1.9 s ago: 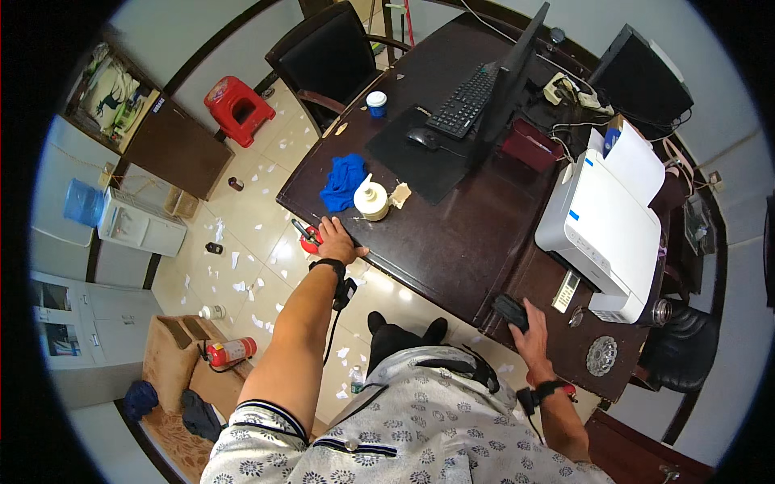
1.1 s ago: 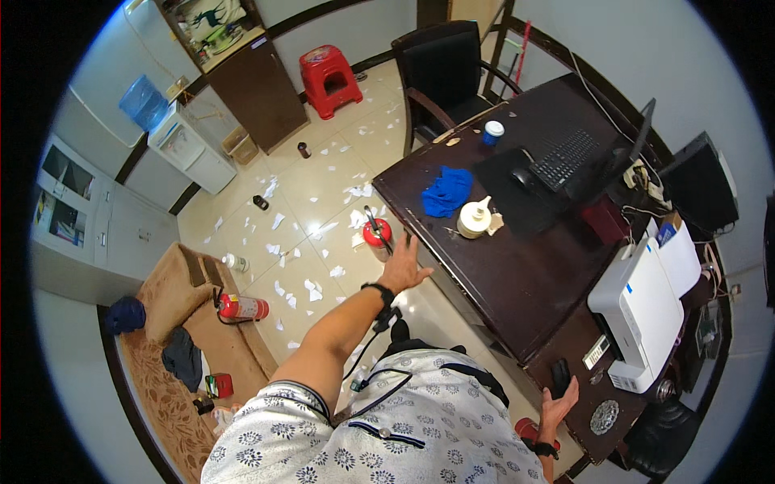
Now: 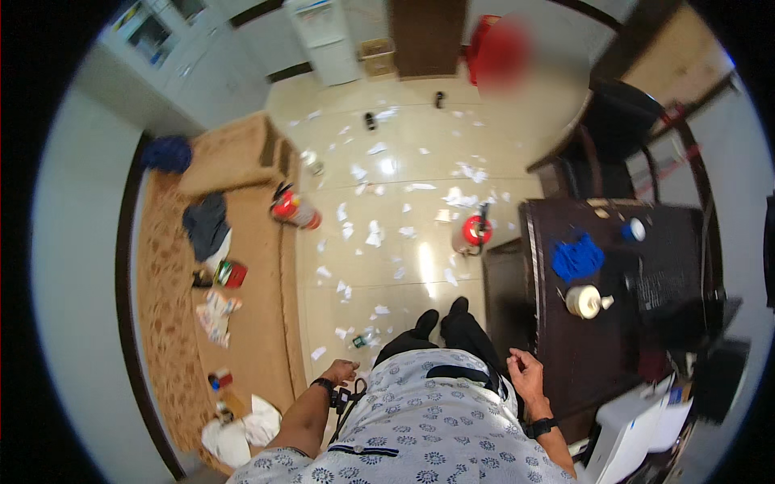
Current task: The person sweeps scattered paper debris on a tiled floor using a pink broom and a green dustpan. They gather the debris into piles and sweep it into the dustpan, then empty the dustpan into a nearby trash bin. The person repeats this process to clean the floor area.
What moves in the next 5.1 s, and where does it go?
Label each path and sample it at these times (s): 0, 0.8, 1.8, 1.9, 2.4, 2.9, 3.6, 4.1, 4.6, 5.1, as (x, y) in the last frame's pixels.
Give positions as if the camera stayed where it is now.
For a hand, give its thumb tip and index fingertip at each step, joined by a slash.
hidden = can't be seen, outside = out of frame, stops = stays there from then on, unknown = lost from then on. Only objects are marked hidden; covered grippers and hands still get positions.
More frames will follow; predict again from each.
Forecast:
left hand: (359, 364)/(359, 371) (445, 410)/(446, 407) (444, 388)/(447, 383) (449, 384)/(452, 380) (437, 375)/(440, 371) (367, 382)/(370, 379) (271, 330)/(279, 330) (251, 280)/(260, 285) (266, 239)/(274, 241) (314, 192)/(320, 191)
right hand: (513, 360)/(513, 351) (448, 310)/(436, 305) (370, 322)/(366, 321) (357, 323)/(354, 319) (360, 263)/(362, 264) (377, 257)/(379, 258) (356, 275)/(359, 277) (351, 330)/(357, 326) (360, 330)/(363, 328) (401, 288)/(399, 291)

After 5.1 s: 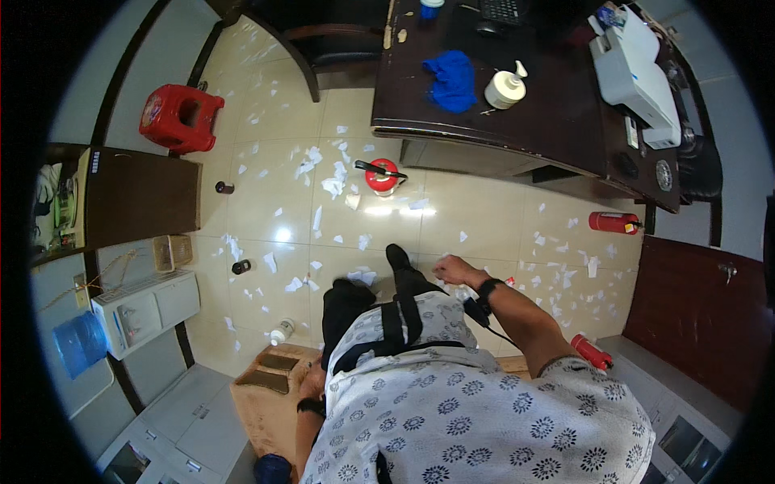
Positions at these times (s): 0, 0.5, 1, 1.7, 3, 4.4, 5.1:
left hand: (334, 362)/(329, 352) (277, 304)/(280, 292) (231, 274)/(238, 272) (194, 219)/(200, 220) (188, 106)/(193, 112) (226, 17)/(228, 22) outside
right hand: (436, 273)/(438, 275) (418, 291)/(420, 292) (331, 206)/(336, 218) (295, 128)/(301, 130) (270, 102)/(273, 106) (264, 44)/(275, 48) outside

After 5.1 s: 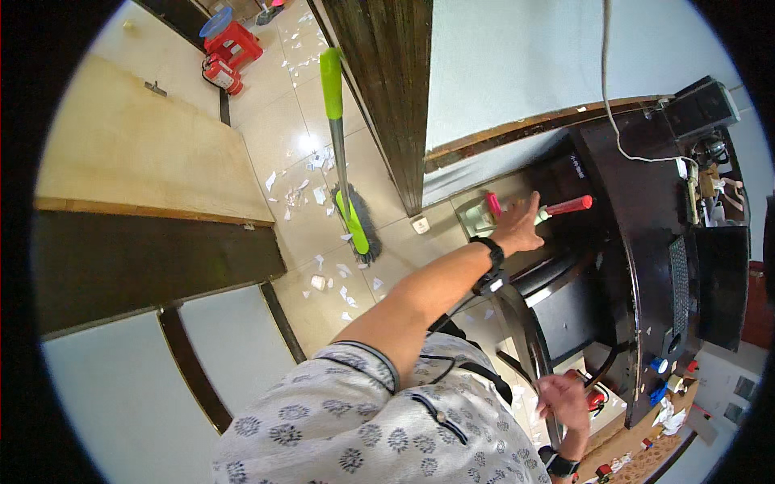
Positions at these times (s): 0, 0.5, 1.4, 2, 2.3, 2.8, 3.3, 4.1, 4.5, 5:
pink broom: (545, 209) (520, 213) (496, 229) (509, 241) (520, 248) (563, 262) (512, 313) (444, 353) (418, 363) (412, 371)
green mop: (341, 169) (341, 169) (341, 169) (341, 169) (341, 169) (341, 169) (341, 169) (369, 157) (295, 146) (314, 171)
left hand: (537, 240)/(533, 194) (531, 235)/(537, 209) (512, 256)/(512, 234) (486, 266)/(486, 249) (497, 246)/(497, 238) (440, 266)/(440, 263) (348, 207)/(322, 190) (374, 143)/(364, 146) (220, 121)/(226, 141) (178, 343)/(237, 336)
right hand: (544, 382)/(538, 382) (562, 203)/(570, 200) (525, 238)/(523, 251) (522, 280)/(526, 268) (545, 266)/(545, 266) (618, 297)/(601, 294) (600, 363)/(581, 356) (452, 417)/(446, 413) (423, 411)/(428, 410) (419, 410)/(425, 412)

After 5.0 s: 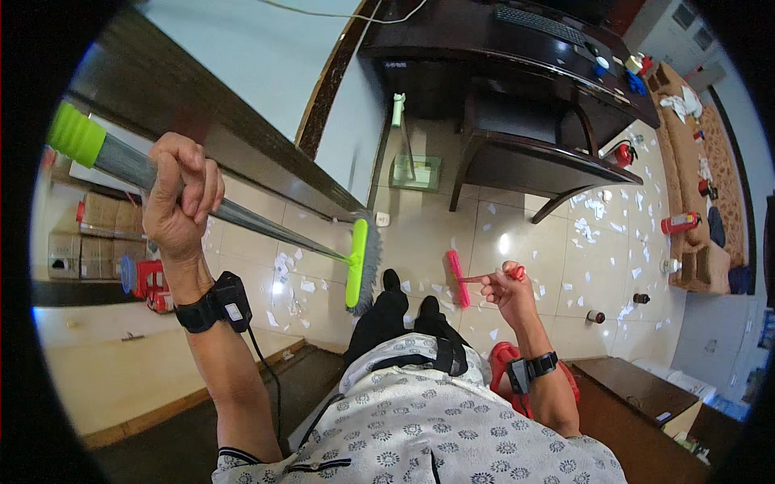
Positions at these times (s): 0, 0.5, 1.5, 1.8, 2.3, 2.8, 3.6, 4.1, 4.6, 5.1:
pink broom: (477, 278) (472, 258) (471, 206) (475, 206) (483, 228) (472, 225) (474, 204) (474, 205) (480, 229) (465, 261)
green mop: (248, 220) (293, 99) (406, 23) (393, 20) (404, 30) (420, 34) (422, 67) (462, 84) (461, 93) (461, 93)
left hand: (157, 158)/(190, 165) outside outside outside outside outside (465, 13)/(453, 8) (470, 47)/(470, 38) (424, 58)/(419, 54) (373, 260)/(371, 255)
right hand: (498, 272)/(505, 269) (500, 267)/(506, 267) (500, 220)/(501, 227) (495, 224)/(498, 229) (489, 252)/(495, 257) (479, 252)/(483, 259) (482, 238)/(485, 248) (478, 239)/(483, 247) (514, 275)/(502, 265) (503, 294)/(503, 295)

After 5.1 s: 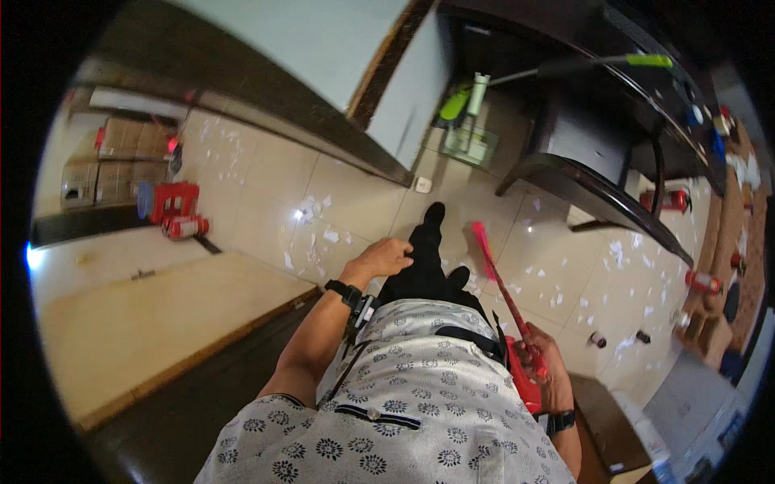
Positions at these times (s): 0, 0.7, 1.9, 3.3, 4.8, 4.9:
pink broom: (504, 290) (306, 271) (297, 272) (294, 282) (301, 215) (304, 217)
left hand: (410, 260)/(408, 252) (332, 309)/(334, 307) (313, 311)/(320, 311) (321, 337)/(327, 337) (311, 326)/(317, 327) (312, 329)/(318, 329)
right hand: (528, 337)/(528, 336) (346, 309)/(340, 280) (336, 292)/(337, 282) (323, 282)/(323, 273) (328, 232)/(331, 228) (330, 236)/(334, 234)

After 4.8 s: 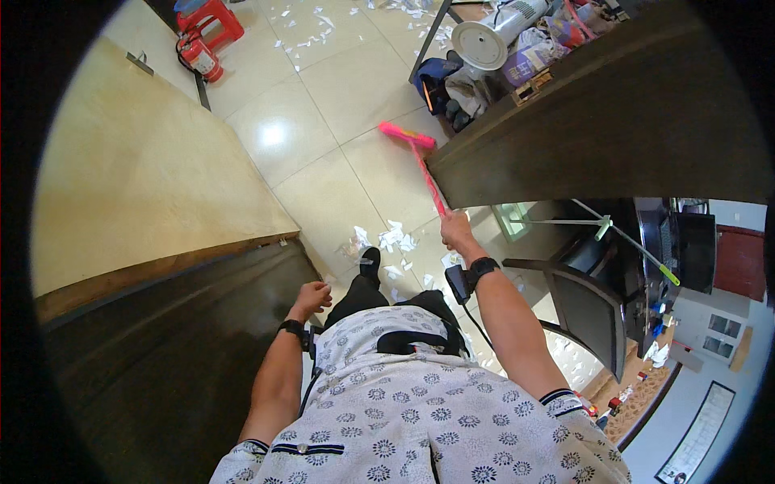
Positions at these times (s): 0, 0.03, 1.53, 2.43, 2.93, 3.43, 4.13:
pink broom: (426, 175) (426, 179) (448, 301) (402, 322) (425, 355) (442, 360) (484, 296)
left hand: (331, 285)/(332, 287) (330, 288)/(331, 290) (396, 371)/(395, 374) (391, 391)/(391, 389) (378, 398)/(381, 400) (367, 392)/(368, 393) (385, 379)/(382, 377)
right hand: (448, 217)/(444, 213) (445, 221)/(440, 218) (499, 331)/(490, 323) (452, 333)/(448, 330) (493, 370)/(484, 363) (507, 389)/(497, 379) (509, 325)/(505, 317)

